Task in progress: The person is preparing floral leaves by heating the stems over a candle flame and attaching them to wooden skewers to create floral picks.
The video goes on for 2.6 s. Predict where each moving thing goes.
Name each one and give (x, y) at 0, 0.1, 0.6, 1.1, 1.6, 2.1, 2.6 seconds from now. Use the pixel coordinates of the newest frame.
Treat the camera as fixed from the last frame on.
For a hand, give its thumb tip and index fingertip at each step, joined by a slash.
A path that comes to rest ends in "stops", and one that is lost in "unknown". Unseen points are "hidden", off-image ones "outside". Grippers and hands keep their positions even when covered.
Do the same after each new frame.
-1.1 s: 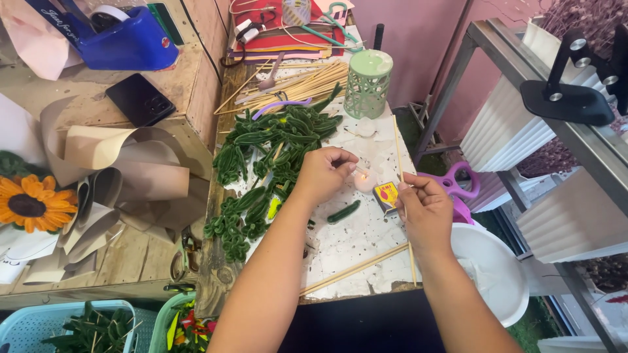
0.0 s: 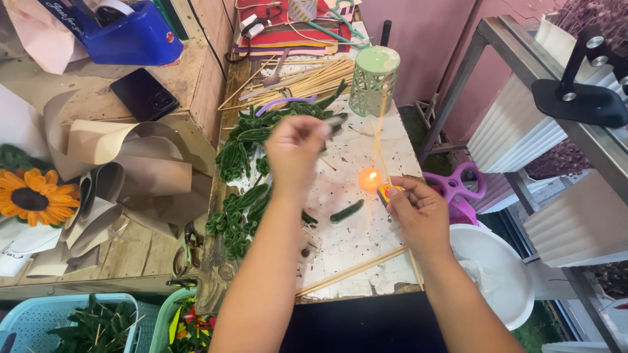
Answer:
small matchstick: (333, 123) (334, 127) (343, 146) (366, 168) hidden hidden hidden
left hand: (331, 128)/(325, 121) (287, 113)/(272, 109) (337, 149)/(339, 138) (360, 170)/(364, 161) (366, 174)/(375, 167) (378, 168)/(386, 171) (369, 147)/(374, 153)
right hand: (393, 189)/(391, 178) (391, 191)/(387, 178) (383, 203)/(378, 186) (385, 191)/(384, 182) (386, 189)/(385, 184) (394, 186)/(392, 183) (404, 186)/(399, 184)

